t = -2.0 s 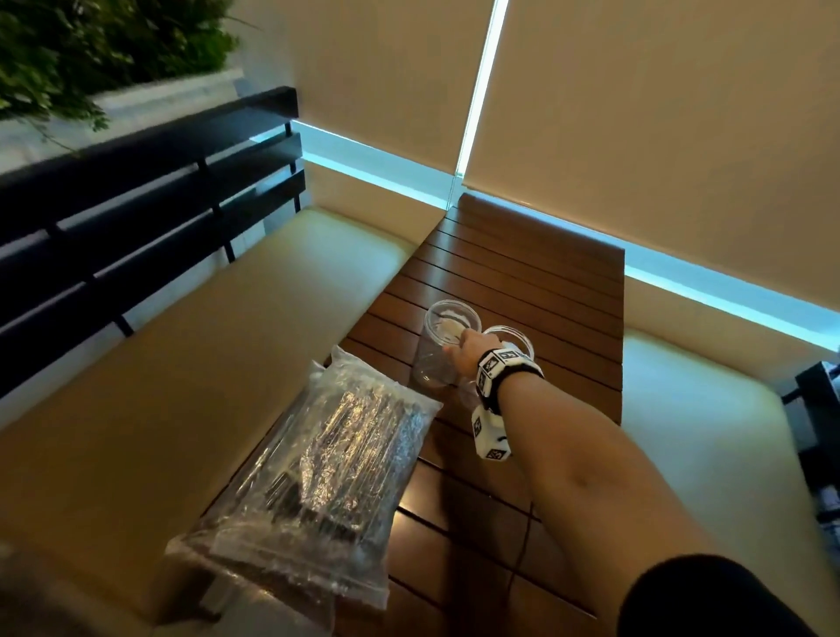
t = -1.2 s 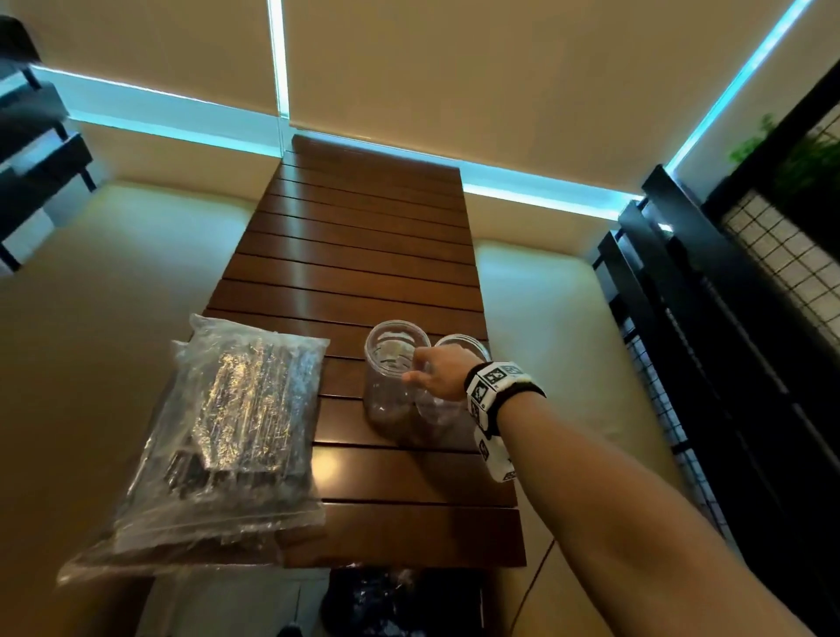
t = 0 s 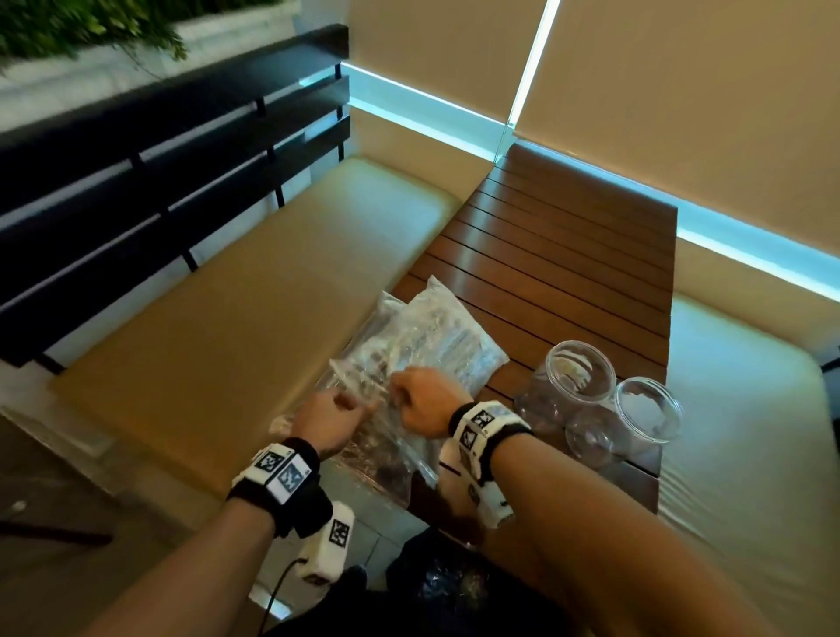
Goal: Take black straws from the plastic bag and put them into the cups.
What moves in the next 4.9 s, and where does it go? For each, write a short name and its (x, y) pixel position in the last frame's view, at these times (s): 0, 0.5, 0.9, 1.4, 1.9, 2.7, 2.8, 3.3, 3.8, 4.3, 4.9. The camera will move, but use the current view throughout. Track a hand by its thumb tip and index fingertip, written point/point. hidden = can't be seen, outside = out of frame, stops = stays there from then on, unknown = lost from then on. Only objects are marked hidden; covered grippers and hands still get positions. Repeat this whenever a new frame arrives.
frosted plastic bag of black straws: (420, 364) (436, 342) (446, 337) (447, 341) (453, 342) (480, 341) (479, 352) (479, 359) (487, 362) (489, 363) (491, 354)
bunch of wrapped black straws: hidden hidden hidden hidden hidden hidden hidden hidden (496, 313) (483, 282) (510, 277)
left hand: (379, 400)/(364, 414) (419, 291)/(419, 294) (426, 295)/(431, 297) (428, 301)/(430, 305) (441, 293)/(431, 318) (433, 323)/(442, 315) (449, 318)/(452, 318) (442, 330)/(464, 314) (475, 334)/(479, 315) (489, 306)/(490, 291) (484, 324)/(481, 276)
right hand: (400, 403)/(401, 406) (416, 296)/(428, 304) (425, 298)/(435, 314) (436, 304)/(433, 317) (455, 297)/(457, 317) (543, 297)/(539, 288) (497, 302)/(482, 297) (466, 328)/(483, 310) (486, 304)/(488, 299) (466, 292)/(475, 261) (501, 257)/(500, 261)

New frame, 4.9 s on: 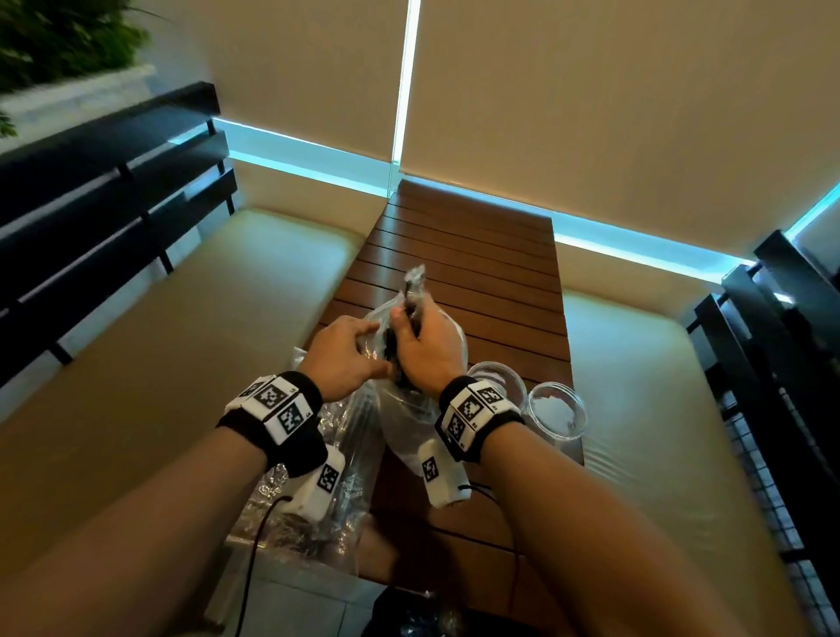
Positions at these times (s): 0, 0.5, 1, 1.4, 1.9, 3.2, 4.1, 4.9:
frosted plastic bag of black straws: (409, 394) (413, 377) (406, 375) (409, 361) (403, 369) (383, 363) (406, 350) (406, 350)
bunch of wrapped black straws: (407, 322) (457, 286) (514, 241) (526, 229) (529, 244) (514, 288) (512, 244) (491, 254)
left hand: (394, 370)/(383, 323) (411, 371)/(393, 319) (378, 364)/(375, 330) (392, 370)/(377, 341) (423, 351)/(363, 354) (341, 430)/(334, 429) (435, 261)/(478, 326) (433, 261)/(468, 311)
right hand: (395, 305)/(396, 309) (446, 221)/(450, 260) (554, 148)/(541, 188) (568, 136)/(557, 179) (575, 154)/(566, 194) (535, 198)/(530, 237) (511, 159)/(530, 155) (463, 192)/(474, 231)

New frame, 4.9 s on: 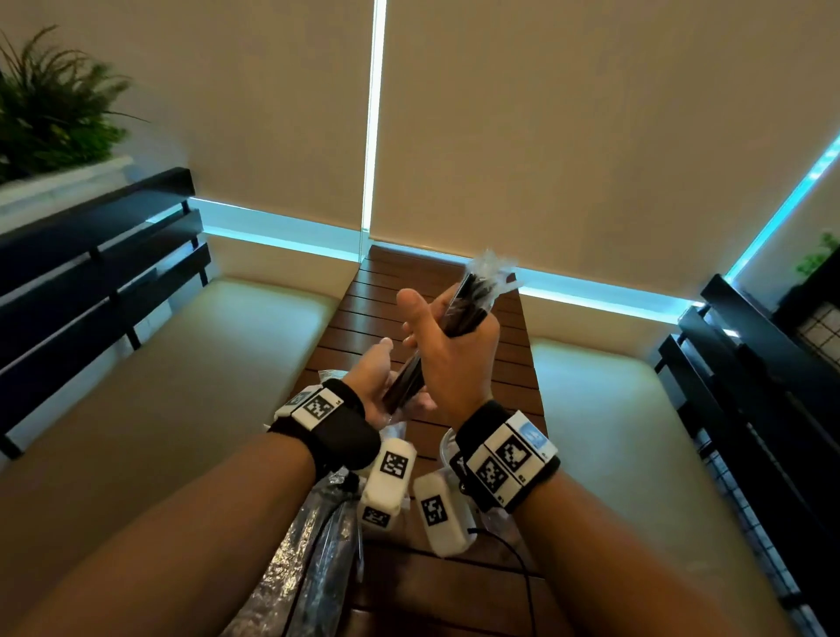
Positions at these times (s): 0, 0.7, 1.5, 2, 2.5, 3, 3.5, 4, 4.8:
transparent plastic cup: (501, 500) (501, 500) (501, 500) (538, 485) (514, 502) (510, 500) (506, 498) stops
frosted plastic bag of black straws: (336, 387) (336, 387) (336, 387) (336, 387) (336, 387) (336, 387) (336, 387) (351, 423) (340, 413)
bunch of wrapped black straws: (444, 335) (449, 349) (585, 397) (578, 434) (525, 469) (514, 466) (505, 470) stops
left hand: (395, 337)/(432, 383) (407, 213)/(456, 266) (506, 486)/(515, 461) (504, 527)/(510, 505) (502, 497)/(491, 498) (504, 488)/(498, 485) (450, 448)/(436, 452) (310, 467)/(332, 422) (327, 446)/(352, 428)
right hand: (409, 288)/(423, 319) (422, 327)/(441, 362) (586, 330)/(579, 369) (589, 366)/(575, 399) (515, 424)/(522, 458) (509, 430)/(537, 407) (451, 403)/(455, 410) (357, 513)/(357, 516) (337, 438)/(349, 439)

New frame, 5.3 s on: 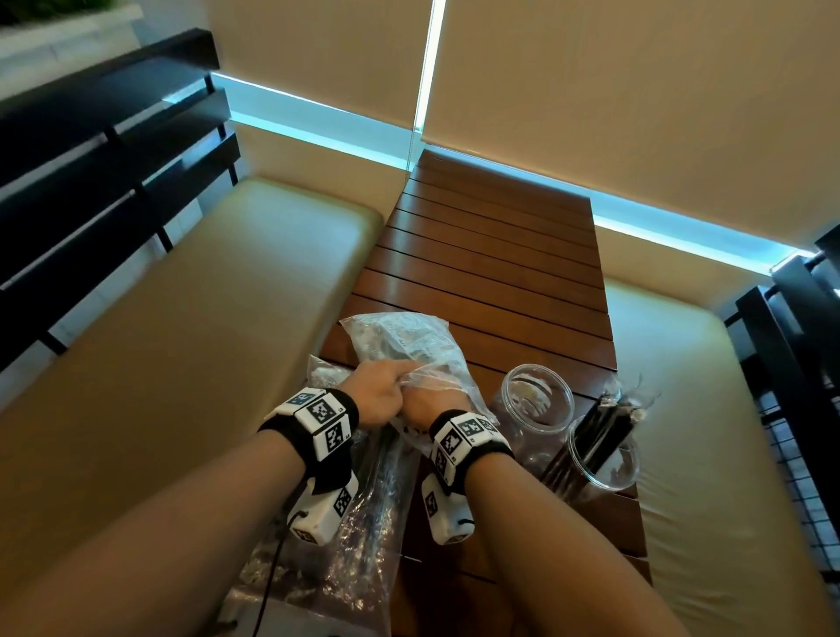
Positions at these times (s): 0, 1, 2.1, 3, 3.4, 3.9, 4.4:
transparent plastic cup: (595, 465) (595, 465) (595, 465) (595, 465) (595, 465) (595, 465) (612, 470)
frosted plastic bag of black straws: (412, 363) (408, 365) (430, 385) (446, 383) stops
bunch of wrapped black straws: hidden (418, 415) (538, 405) (563, 288) (600, 306) (629, 341) (694, 358)
left hand: (393, 383)/(423, 364) (387, 384)/(418, 365) (423, 392)/(409, 362) (582, 309)/(559, 319) (598, 316)/(609, 330) (689, 314)/(656, 331) (773, 339)/(725, 353)
right hand: (400, 390)/(406, 391) (421, 426)/(416, 430) (578, 470)/(575, 483) outside/(765, 101) (703, 182)/(608, 221) (619, 429)/(671, 372) (586, 465)/(631, 416)

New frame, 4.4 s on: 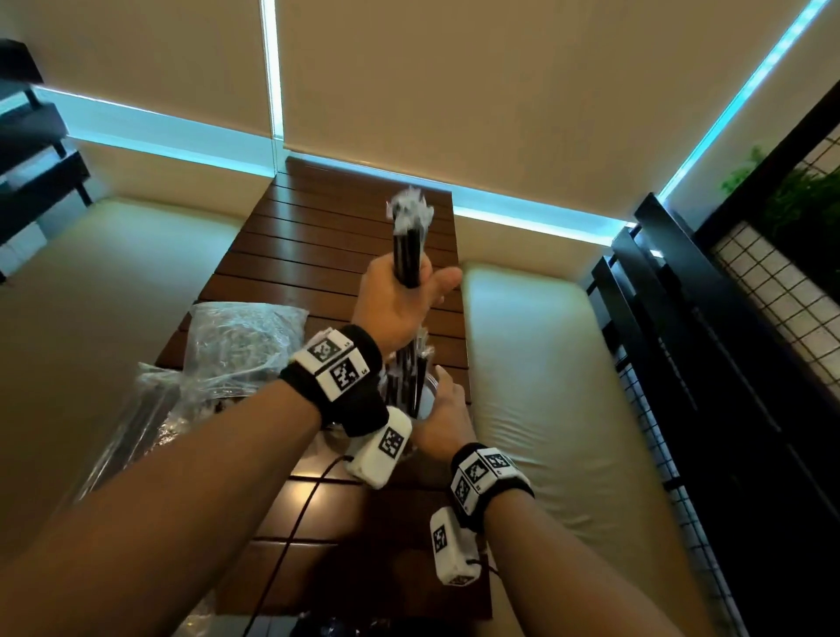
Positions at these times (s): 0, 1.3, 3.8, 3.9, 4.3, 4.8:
transparent plastic cup: (411, 414) (402, 433) (390, 412) stops
frosted plastic bag of black straws: (240, 357) (240, 357) (185, 358) (186, 358) (196, 361) (217, 361)
bunch of wrapped black straws: hidden hidden hidden hidden (223, 396) (292, 372)
left hand: (457, 271)/(427, 287) (463, 375)/(480, 316) (188, 387)/(194, 389) (191, 385)/(193, 386) (196, 378)/(195, 377) (238, 373)/(200, 366)
right hand: (387, 413)/(436, 367) (404, 418)/(416, 399) unknown

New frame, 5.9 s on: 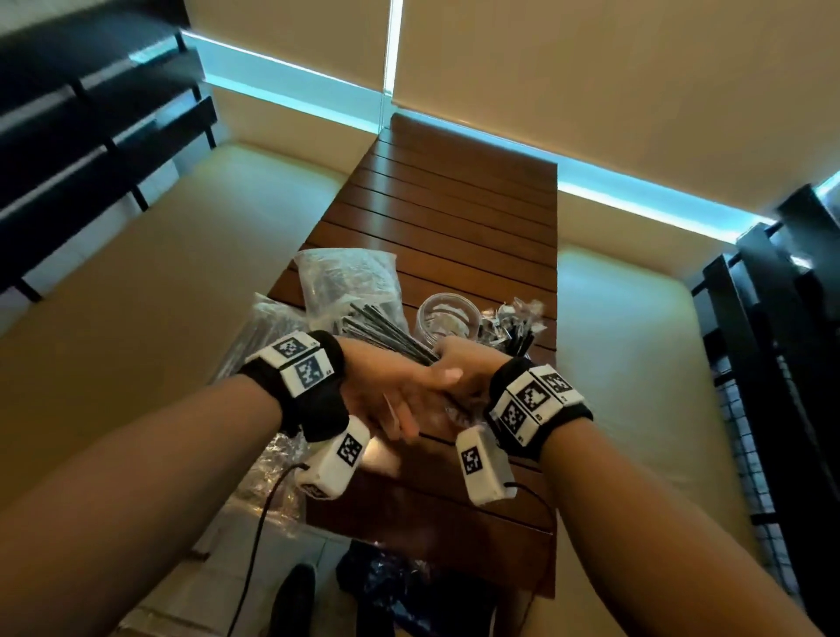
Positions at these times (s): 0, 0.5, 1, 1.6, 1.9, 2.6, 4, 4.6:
transparent plastic cup: (499, 361) (499, 361) (499, 361) (499, 361) (494, 385) (486, 390) (499, 369) (499, 369)
frosted plastic bag of black straws: (352, 296) (352, 296) (352, 296) (352, 296) (352, 296) (352, 296) (341, 284) (304, 277)
bunch of wrapped black straws: (407, 345) (433, 217) (452, 208) (465, 214) (504, 253) (524, 314) hidden hidden
left hand: (460, 366)/(429, 415) (483, 174)/(466, 203) (468, 229)/(452, 239) (515, 212)/(496, 236) (558, 235)/(522, 258) (569, 316)/(531, 241) (340, 332)/(327, 303) (303, 314)/(311, 314)
right hand: (420, 377)/(430, 383) (405, 334)/(425, 342) (528, 189)/(511, 170) (535, 240)/(540, 210) (467, 374)/(535, 308) (474, 364)/(516, 342) (369, 321)/(368, 330) (321, 337)/(326, 339)

